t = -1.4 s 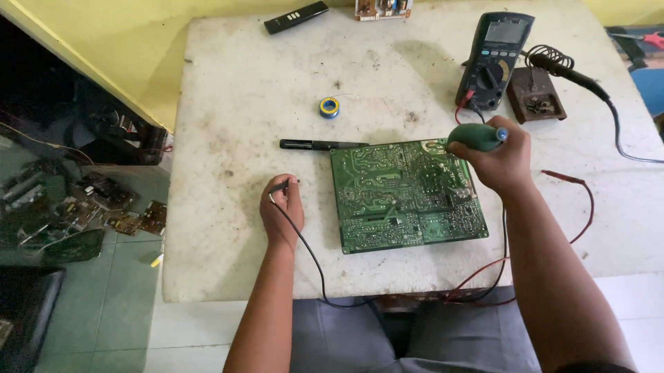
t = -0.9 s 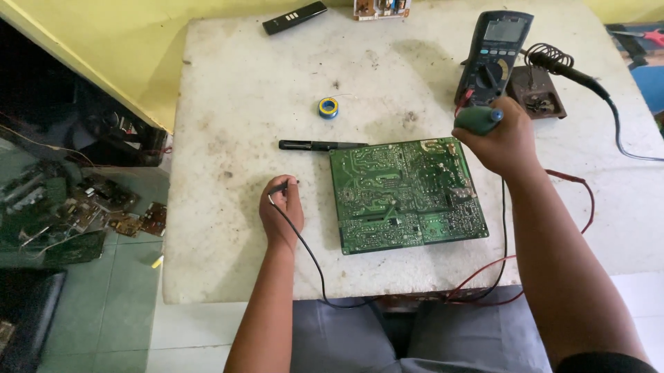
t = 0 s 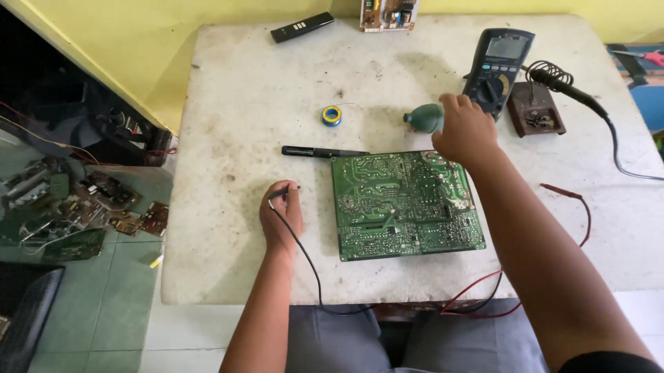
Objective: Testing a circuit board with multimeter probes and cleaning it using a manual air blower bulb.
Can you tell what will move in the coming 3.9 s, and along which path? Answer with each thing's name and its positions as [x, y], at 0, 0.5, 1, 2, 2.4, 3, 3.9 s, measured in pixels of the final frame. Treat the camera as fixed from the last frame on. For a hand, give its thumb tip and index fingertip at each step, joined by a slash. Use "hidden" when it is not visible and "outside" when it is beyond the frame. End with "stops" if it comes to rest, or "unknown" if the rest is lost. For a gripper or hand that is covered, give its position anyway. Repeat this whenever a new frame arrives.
red multimeter probe: [561, 191] [561, 191] [561, 191] [576, 190] [511, 233] [495, 232] [459, 239]
black multimeter probe: [279, 193] [278, 194] [275, 193] [279, 192] [277, 193] [420, 267] [423, 277]
left hand: [293, 187]/[296, 190] [294, 188]/[296, 188] [293, 185]/[294, 187] [293, 189]/[295, 188] [290, 189]/[292, 188] [441, 245]/[444, 235] [433, 250]/[438, 237]
right hand: [437, 138]/[440, 105] outside unknown

